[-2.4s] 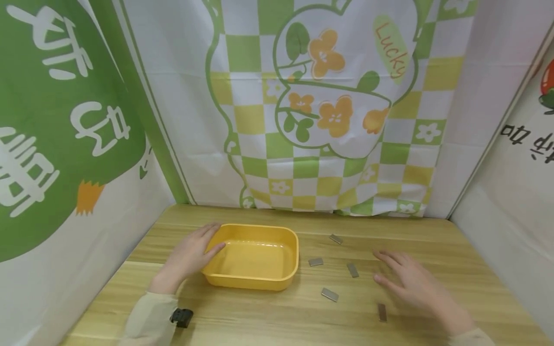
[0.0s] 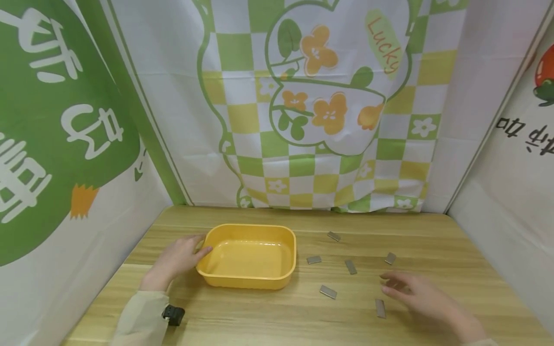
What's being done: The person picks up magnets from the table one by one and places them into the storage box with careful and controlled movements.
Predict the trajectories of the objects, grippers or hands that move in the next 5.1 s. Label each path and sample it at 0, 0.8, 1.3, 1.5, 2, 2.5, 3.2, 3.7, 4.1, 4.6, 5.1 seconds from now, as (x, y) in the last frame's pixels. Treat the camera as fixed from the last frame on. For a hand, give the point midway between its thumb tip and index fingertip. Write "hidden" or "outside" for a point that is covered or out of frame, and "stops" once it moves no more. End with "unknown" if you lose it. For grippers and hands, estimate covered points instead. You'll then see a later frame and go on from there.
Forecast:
right hand: (372, 279) (371, 290) (369, 295) (370, 298) stops

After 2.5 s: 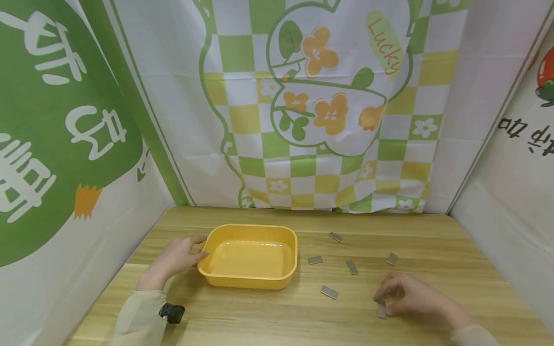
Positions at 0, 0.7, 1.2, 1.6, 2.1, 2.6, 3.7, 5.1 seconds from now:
small gray rectangular magnet: (382, 309) (380, 308) (380, 308) (379, 307) (379, 306) (380, 305) (379, 303) (374, 290)
right hand: (370, 301) (371, 301) (372, 301) (373, 300) (373, 300) (375, 301) (375, 299) (370, 287)

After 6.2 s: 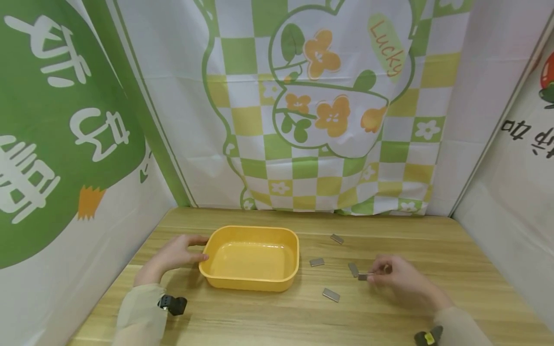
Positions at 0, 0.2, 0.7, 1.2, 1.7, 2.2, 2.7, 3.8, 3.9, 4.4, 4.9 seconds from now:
small gray rectangular magnet: (364, 277) (361, 276) (354, 270) (345, 263) (336, 259) (330, 255) (320, 250) (301, 243) (300, 243) (292, 241) (286, 239)
right hand: (359, 275) (357, 273) (350, 268) (340, 262) (332, 257) (326, 254) (316, 249) (297, 242) (296, 241) (288, 239) (283, 238)

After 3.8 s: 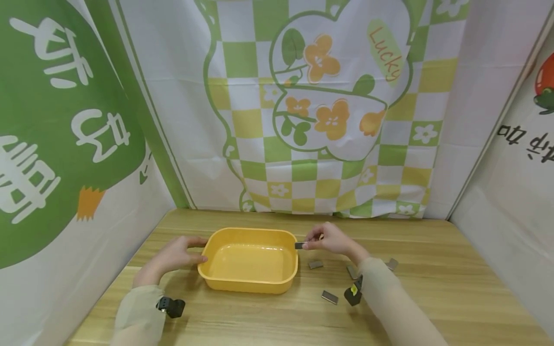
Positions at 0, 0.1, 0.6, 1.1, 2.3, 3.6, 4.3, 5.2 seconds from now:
small gray rectangular magnet: (300, 245) (299, 245) (291, 243) (285, 241) (270, 240) (250, 237) (249, 239) (251, 242)
right hand: (296, 244) (295, 243) (287, 241) (282, 240) (268, 239) (248, 237) (246, 238) (249, 241)

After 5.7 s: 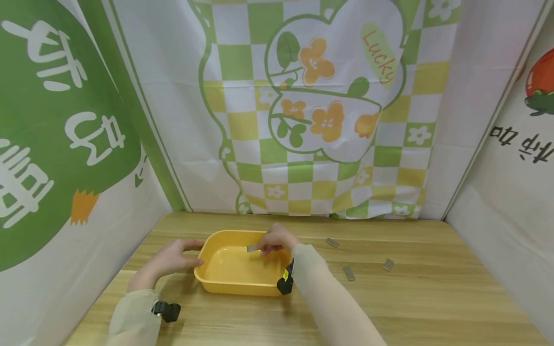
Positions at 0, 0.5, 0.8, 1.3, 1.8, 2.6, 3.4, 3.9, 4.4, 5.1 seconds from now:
right hand: (250, 247) (251, 249) (251, 246) (252, 242) (255, 238) (266, 232) (287, 232) (299, 235) (310, 239) (323, 246)

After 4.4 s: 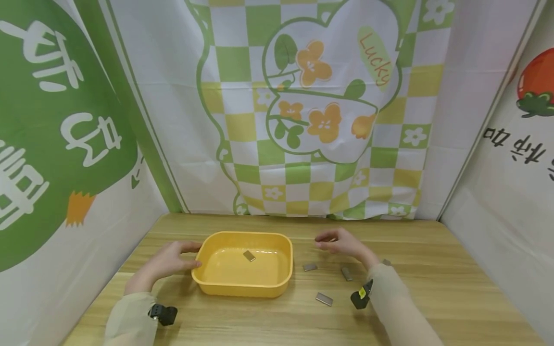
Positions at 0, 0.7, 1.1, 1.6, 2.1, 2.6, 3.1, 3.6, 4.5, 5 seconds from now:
right hand: (308, 240) (321, 247) (332, 247) (347, 247) (358, 249) (367, 251) (374, 253) (375, 255) (374, 261) (376, 263)

